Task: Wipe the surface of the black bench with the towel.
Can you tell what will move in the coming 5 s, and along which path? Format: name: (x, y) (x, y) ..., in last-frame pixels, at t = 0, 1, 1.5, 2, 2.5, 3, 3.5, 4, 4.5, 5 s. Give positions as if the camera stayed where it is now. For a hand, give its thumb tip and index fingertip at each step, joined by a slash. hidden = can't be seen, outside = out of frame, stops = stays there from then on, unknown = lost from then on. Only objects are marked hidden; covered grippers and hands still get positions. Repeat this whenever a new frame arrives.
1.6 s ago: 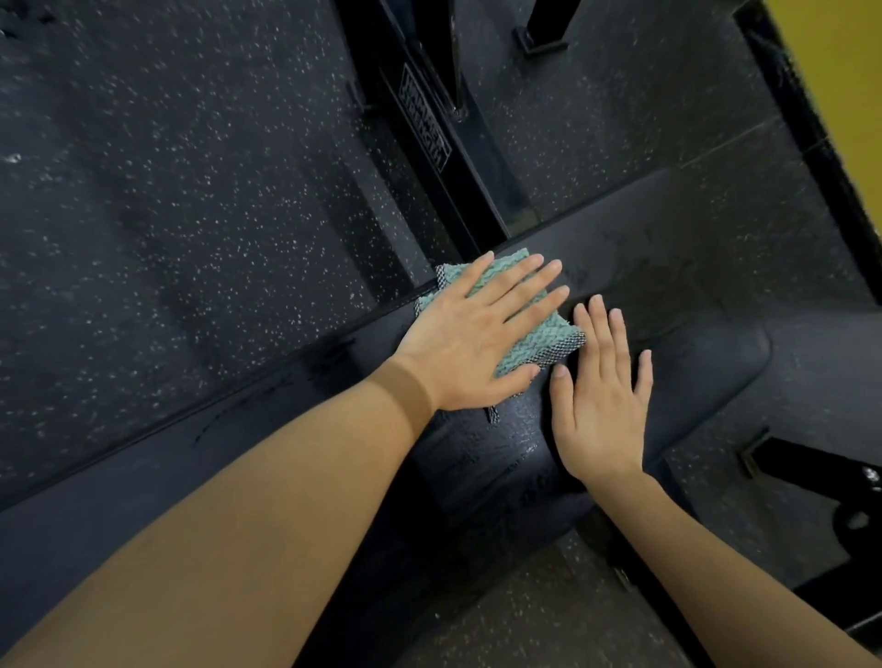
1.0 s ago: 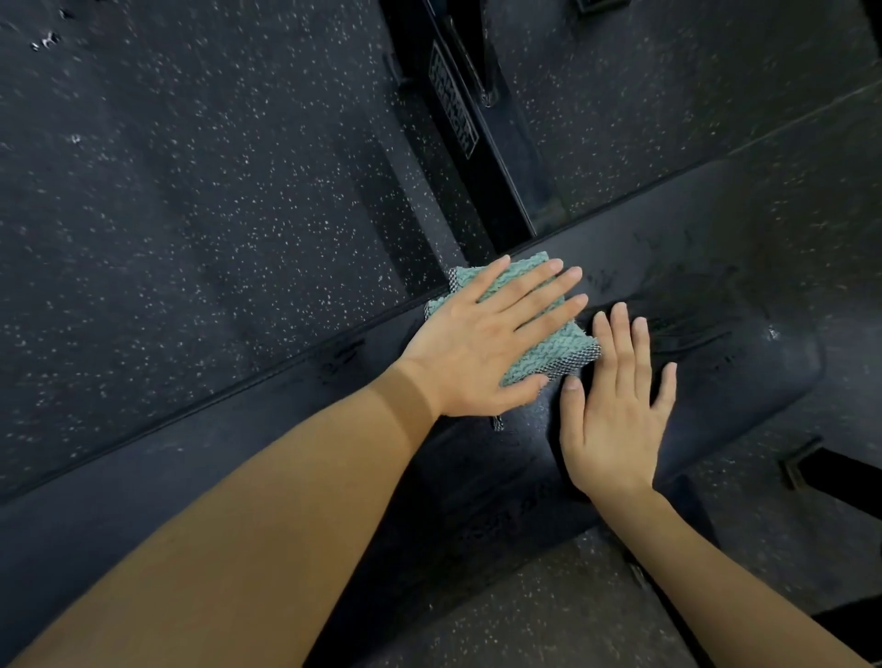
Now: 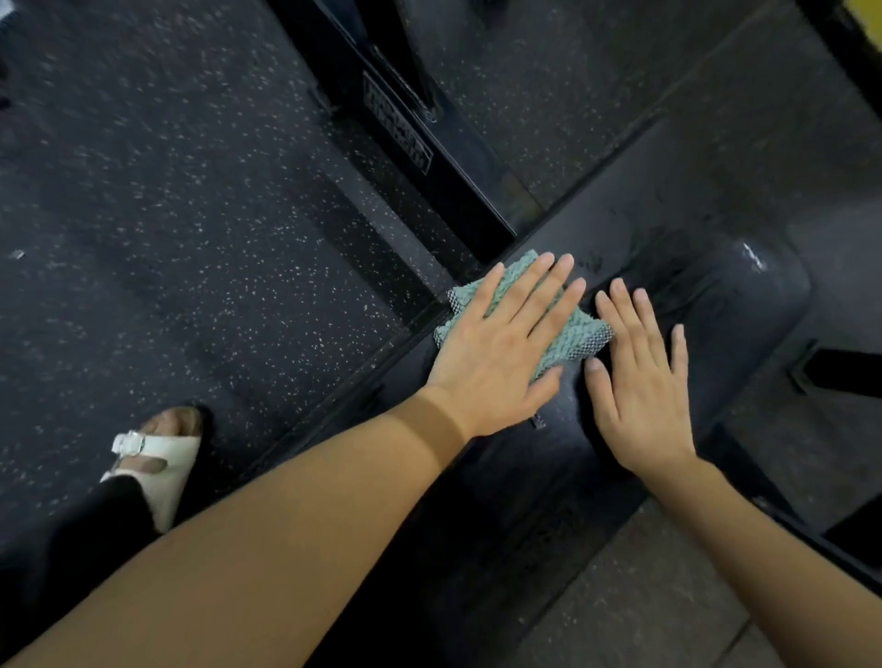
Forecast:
teal mesh towel: (524, 322) (529, 256) (515, 275) (585, 213) (556, 235) (655, 156) (564, 223) (566, 235) (510, 283) (449, 331)
left hand: (561, 358)/(575, 274) (542, 260)/(533, 189) (523, 281)/(528, 211) (590, 217)/(593, 147) (557, 244)/(561, 172) (651, 156)/(648, 97) (553, 243)/(579, 173) (559, 243)/(582, 176) (492, 306)/(523, 228) (446, 360)/(468, 274)
right hand: (597, 355)/(603, 292) (573, 295)/(597, 240) (571, 295)/(595, 238) (569, 294)/(597, 242) (571, 296)/(599, 244) (569, 295)/(595, 238) (568, 289)/(599, 250) (572, 297)/(605, 254) (569, 295)/(594, 237) (491, 362)/(528, 306)

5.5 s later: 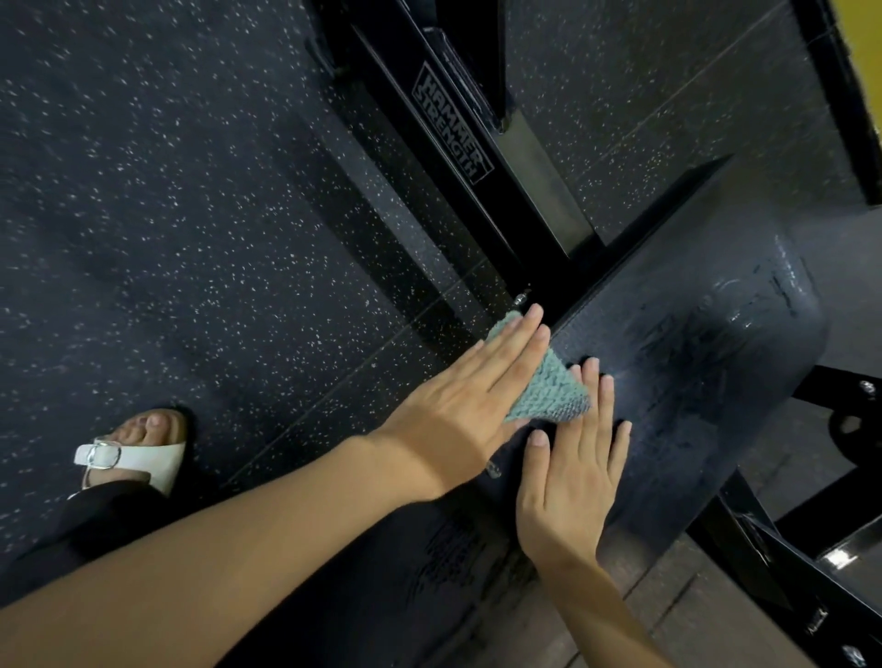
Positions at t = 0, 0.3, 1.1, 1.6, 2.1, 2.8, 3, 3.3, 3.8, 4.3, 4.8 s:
teal mesh towel: (528, 379) (458, 439) (427, 476) (481, 408) (369, 526) (420, 484) (410, 497) (410, 496) (324, 577) (317, 583) (321, 583)
left hand: (521, 408)/(540, 324) (451, 477)/(467, 383) (419, 504)/(417, 410) (495, 417)/(469, 345) (371, 554)/(359, 454) (413, 517)/(409, 424) (404, 527)/(402, 432) (406, 522)/(410, 428) (316, 608)/(330, 507) (309, 607)/(321, 510) (307, 615)/(321, 514)
right hand: (546, 423)/(581, 367) (545, 422)/(580, 365) (543, 425)/(579, 365) (541, 426)/(578, 364) (542, 427)/(580, 365) (447, 542)/(487, 480) (442, 549)/(480, 485) stops

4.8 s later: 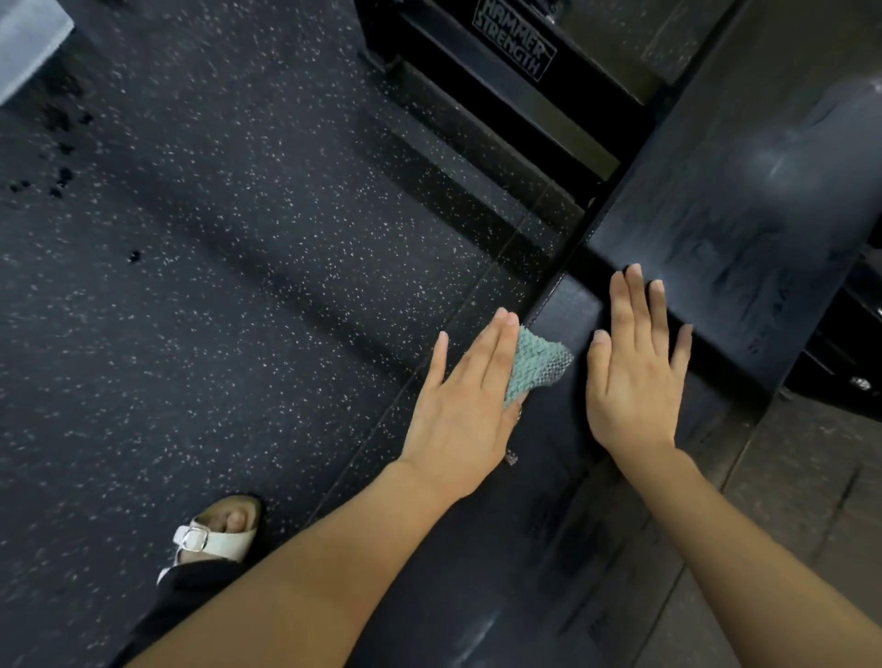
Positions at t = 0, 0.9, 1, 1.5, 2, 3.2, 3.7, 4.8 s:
teal mesh towel: (517, 369) (444, 470) (444, 470) (471, 430) (421, 491) (430, 481) (379, 559) (341, 599)
left hand: (514, 393)/(501, 321) (436, 499)/(435, 414) (439, 494)/(433, 411) (469, 455)/(466, 371) (424, 516)/(420, 428) (432, 498)/(427, 421) (379, 588)/(378, 502) (345, 639)/(348, 538)
right hand: (605, 330)/(624, 276) (523, 476)/(552, 415) (522, 474)/(551, 413) (522, 474)/(550, 413) (523, 477)/(551, 413) (523, 480)/(552, 416) (481, 554)/(513, 491) (478, 569)/(509, 505)

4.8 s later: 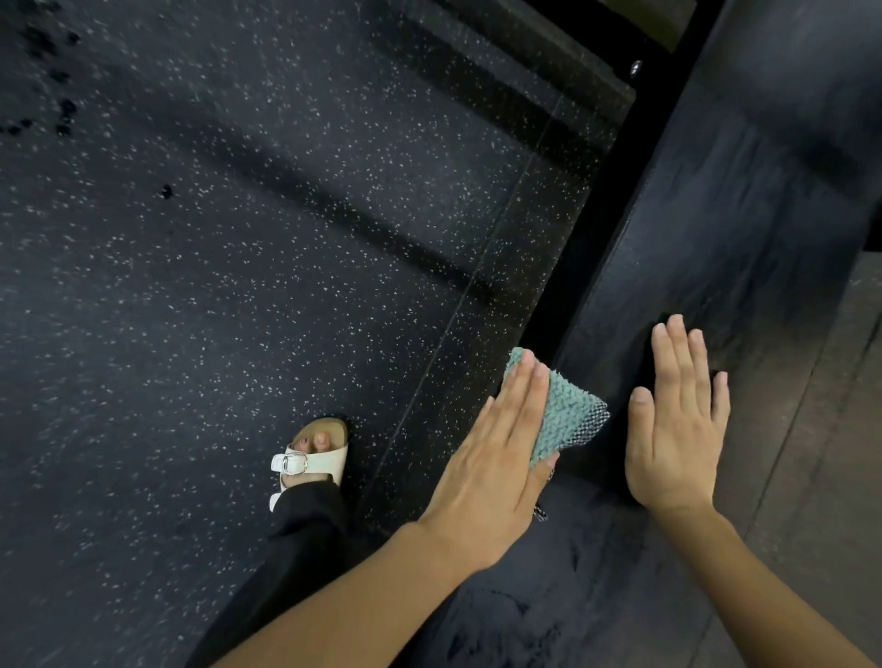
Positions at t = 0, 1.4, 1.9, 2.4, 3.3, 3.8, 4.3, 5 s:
teal mesh towel: (544, 416) (510, 486) (447, 591) (475, 557) outside (425, 623) outside outside
left hand: (554, 449)/(539, 362) (515, 506)/(505, 426) (467, 619)/(451, 543) (484, 590)/(479, 500) outside/(409, 614) outside/(439, 569) outside outside/(381, 658)
right hand: (647, 383)/(664, 325) (540, 551)/(562, 493) (515, 588)/(538, 529) outside/(479, 650) outside/(492, 644) outside/(504, 638) outside/(507, 634) outside/(495, 641)

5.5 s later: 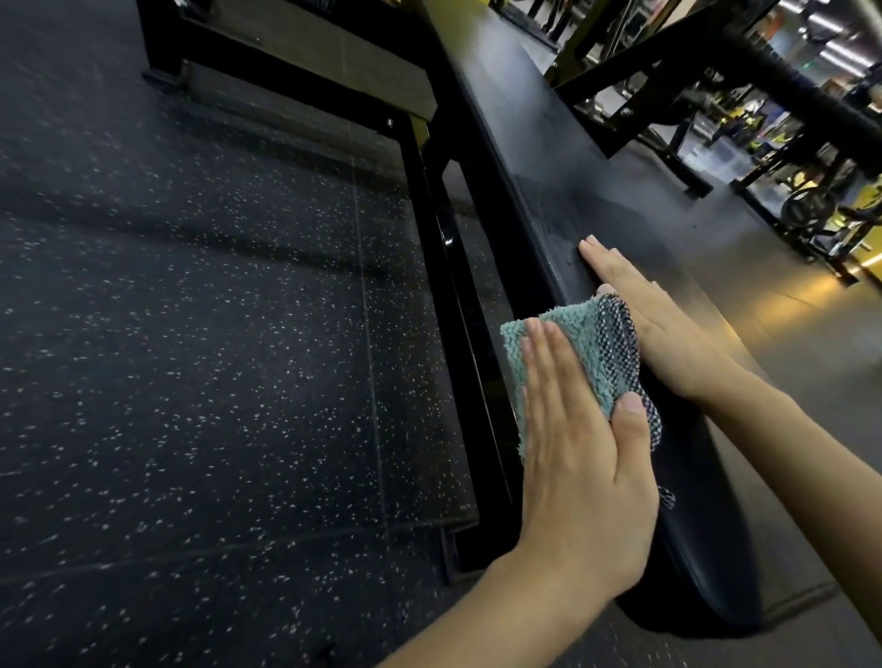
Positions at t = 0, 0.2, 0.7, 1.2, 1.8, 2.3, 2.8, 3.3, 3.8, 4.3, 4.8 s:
teal mesh towel: (579, 379) (586, 404) (574, 351) (601, 477) (616, 449) (617, 443) (642, 525) (580, 368) (643, 281) (836, 203) hidden
left hand: (631, 386)/(549, 322) (641, 410)/(554, 343) (615, 359)/(540, 292) (666, 510)/(585, 406) (675, 463)/(586, 370) (684, 489)/(605, 379) (713, 576)/(630, 452) (643, 383)/(576, 292) (641, 266)/(662, 240) (874, 155)/(877, 159) unknown
right hand: (602, 285)/(580, 238) (610, 309)/(585, 257) (655, 387)/(623, 313) (668, 418)/(632, 344) (668, 413)/(630, 341) (672, 409)/(624, 339) (672, 414)/(631, 346) (661, 409)/(643, 344) (648, 326)/(664, 245) (876, 191)/outside unknown

